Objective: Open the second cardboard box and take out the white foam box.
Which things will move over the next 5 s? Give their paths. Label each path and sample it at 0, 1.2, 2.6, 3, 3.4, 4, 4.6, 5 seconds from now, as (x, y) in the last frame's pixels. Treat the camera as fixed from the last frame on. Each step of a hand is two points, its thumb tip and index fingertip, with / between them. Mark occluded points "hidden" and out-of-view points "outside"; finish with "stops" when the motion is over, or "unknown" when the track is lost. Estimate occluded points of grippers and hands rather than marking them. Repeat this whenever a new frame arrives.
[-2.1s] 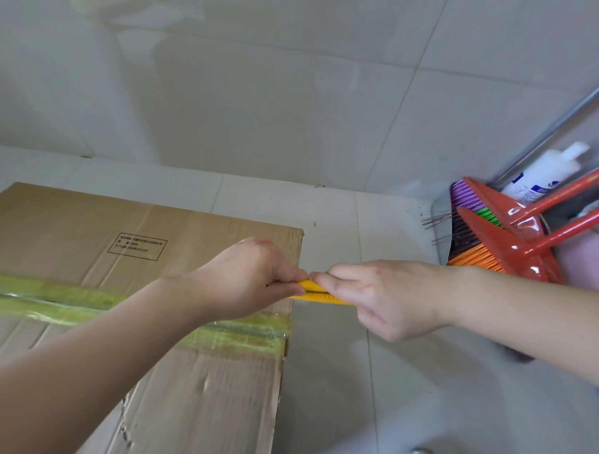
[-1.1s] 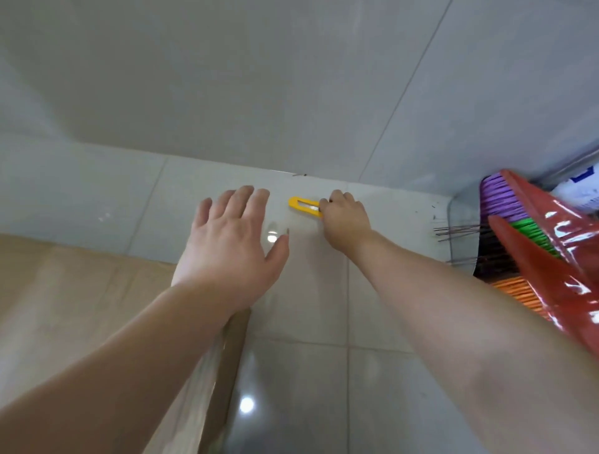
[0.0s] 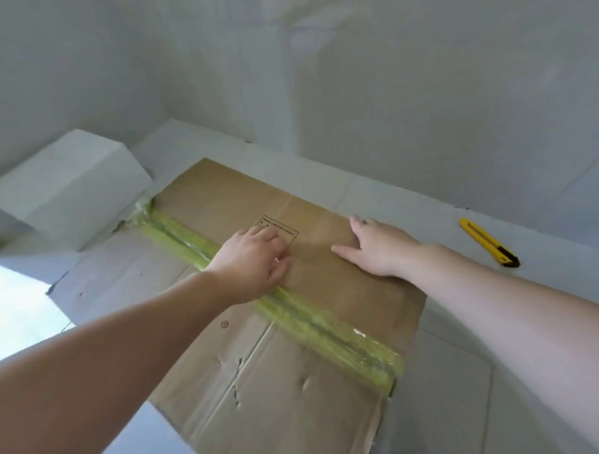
brown cardboard box: (253, 295) (256, 307) (253, 302) (275, 306) (256, 322) (222, 348) outside (200, 367)
left hand: (288, 257)/(277, 258) (233, 298)/(225, 302) (242, 271)/(229, 289) (229, 251)/(219, 264) outside outside/(8, 375) (195, 349)/(215, 317) outside/(383, 379)
right hand: (332, 244)/(350, 215) (276, 307)/(262, 285) (317, 227)/(344, 206) (238, 250)/(249, 214) outside/(34, 334) outside outside (373, 426)/(391, 346)

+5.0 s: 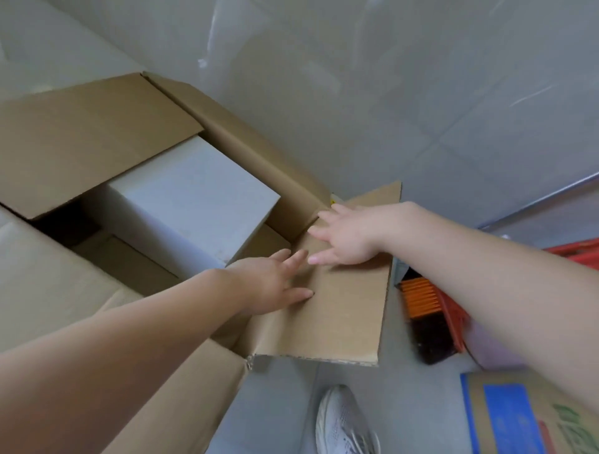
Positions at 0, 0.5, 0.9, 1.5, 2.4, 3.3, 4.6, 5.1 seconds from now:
brown cardboard box: (168, 234) (175, 238) (170, 252) (202, 218) (140, 208) (169, 205) stops
white foam box with red labels: (183, 201) (183, 201) (183, 201) (183, 201) (183, 201) (183, 215) (179, 164) outside
left hand: (313, 290)/(309, 246) (310, 308)/(306, 262) (214, 231)/(211, 214) (161, 205)/(137, 175) (19, 98)/outside (173, 199)/(133, 179) (142, 92)/(85, 86) unknown
right hand: (310, 258)/(313, 231) (301, 279)/(309, 241) (218, 216)/(215, 189) (180, 171)/(159, 159) (84, 96)/(57, 54) (222, 172)/(233, 156) (207, 95)/(229, 76) unknown

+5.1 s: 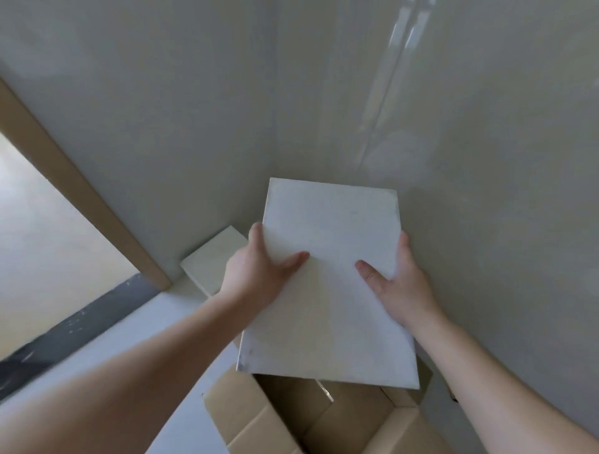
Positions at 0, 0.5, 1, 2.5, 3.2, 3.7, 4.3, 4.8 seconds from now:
white foam box with red labels: (329, 276) (326, 168) (262, 121) (226, 257) (226, 257) (227, 244) (230, 237) (235, 233)
plain white foam box: (213, 262) (213, 262) (213, 262) (213, 262) (213, 262) (213, 262) (213, 262) (213, 274)
left hand: (305, 250)/(270, 236) (273, 45)/(201, 53) (183, 7)/(158, 13) (214, 234)/(211, 222) (190, 249)/(178, 238) (183, 245)/(182, 242) (192, 261)/(195, 260) (228, 280)/(210, 265)
right hand: (357, 263)/(390, 231) (407, 75)/(480, 29) (253, 18)/(325, 2) (224, 246)/(250, 249) (215, 254)/(240, 245) (209, 251)/(234, 235) (211, 247)/(233, 230) (212, 267)/(227, 235)

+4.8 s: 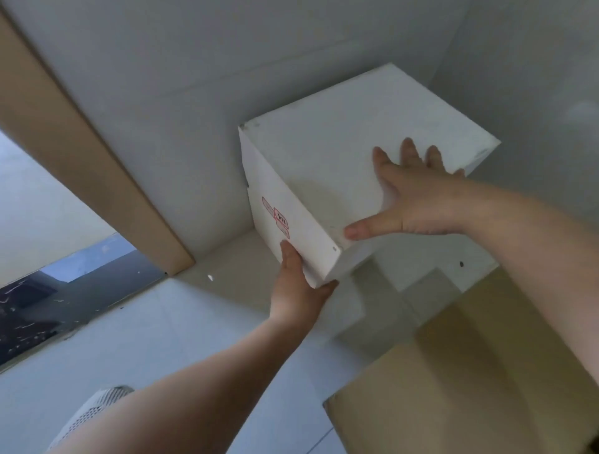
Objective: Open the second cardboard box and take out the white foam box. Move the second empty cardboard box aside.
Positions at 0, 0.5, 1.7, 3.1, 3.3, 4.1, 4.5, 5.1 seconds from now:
white foam box with red labels: (356, 164) (399, 136) (427, 116) (426, 116) (427, 115) (431, 108) stops
plain white foam box: (295, 257) (335, 199) (372, 185) (365, 184) (359, 187) (411, 192) stops
left hand: (338, 279)/(291, 234) (393, 233)/(338, 202) (435, 195)/(369, 175) (428, 206)/(370, 171) (425, 210)/(372, 171) (590, 286)/(507, 213) unknown
right hand: (343, 237)/(371, 145) (397, 196)/(412, 122) (442, 159)/(446, 100) (530, 105)/(481, 118) (535, 112)/(490, 134) outside unknown

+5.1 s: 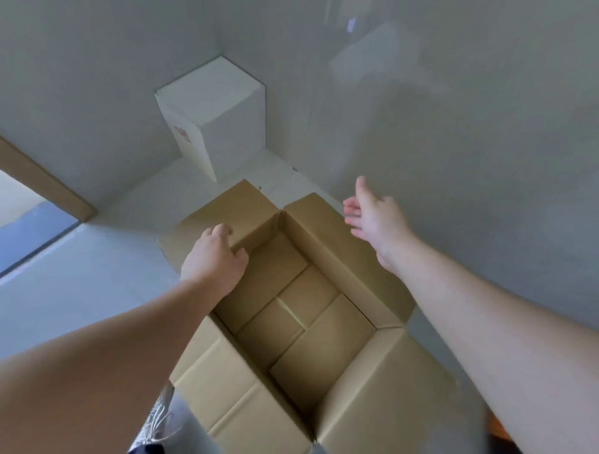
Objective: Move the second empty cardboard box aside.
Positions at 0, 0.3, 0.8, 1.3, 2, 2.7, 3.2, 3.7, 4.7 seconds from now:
brown cardboard box: (299, 323) (299, 323) (299, 323) (302, 302) (331, 307) (377, 217) (334, 276) (281, 315) (272, 313)
left hand: (240, 246)/(228, 225) (300, 302)/(286, 279) (348, 311)/(346, 287) (388, 301)/(396, 282) (426, 307)/(432, 290) (410, 286)/(392, 275) (327, 407)/(319, 392) (304, 422)/(299, 396) (315, 333)/(309, 304)
right hand: (360, 175)/(343, 202) (393, 225)/(376, 252) (390, 301)/(397, 311) (402, 328)/(403, 335) (403, 376)/(424, 376) (506, 290)/(505, 301) unknown

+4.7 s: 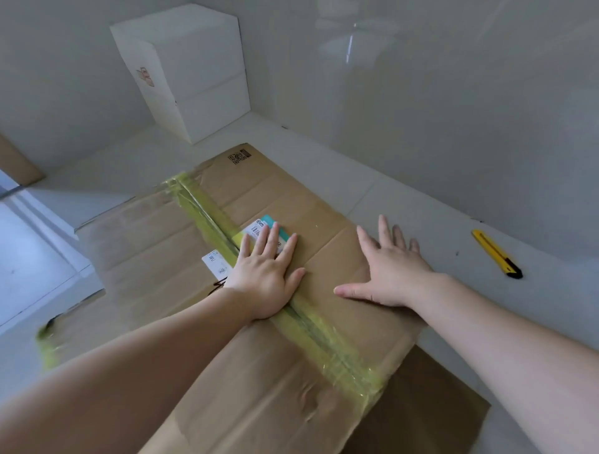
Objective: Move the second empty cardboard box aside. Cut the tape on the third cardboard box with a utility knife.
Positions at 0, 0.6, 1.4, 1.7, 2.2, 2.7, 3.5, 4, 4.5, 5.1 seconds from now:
yellow utility knife: (497, 254) (497, 254) (496, 253) (489, 252) (482, 264) (487, 240) (450, 231) (484, 267) (480, 269) (448, 254)
brown cardboard box: (257, 290) (271, 264) (271, 264) (271, 264) (271, 264) (271, 264) (271, 264) (271, 250) (298, 233) (334, 229)
left hand: (304, 266)/(295, 230) (321, 239)/(310, 211) (454, 232)/(440, 206) (451, 231)/(442, 206) (451, 230)/(441, 206) (434, 254)/(425, 228) (383, 312)/(393, 279) (333, 415)/(417, 372) (407, 381)/(443, 310) (423, 306)/(415, 269)
right hand: (333, 288)/(358, 222) (387, 365)/(324, 294) (518, 282)/(510, 276) (517, 274)/(512, 267) (496, 283)/(500, 281) (517, 264)/(511, 271) (481, 244)/(469, 251) (509, 273)/(499, 270) (503, 265)/(490, 266) (472, 248)/(463, 241)

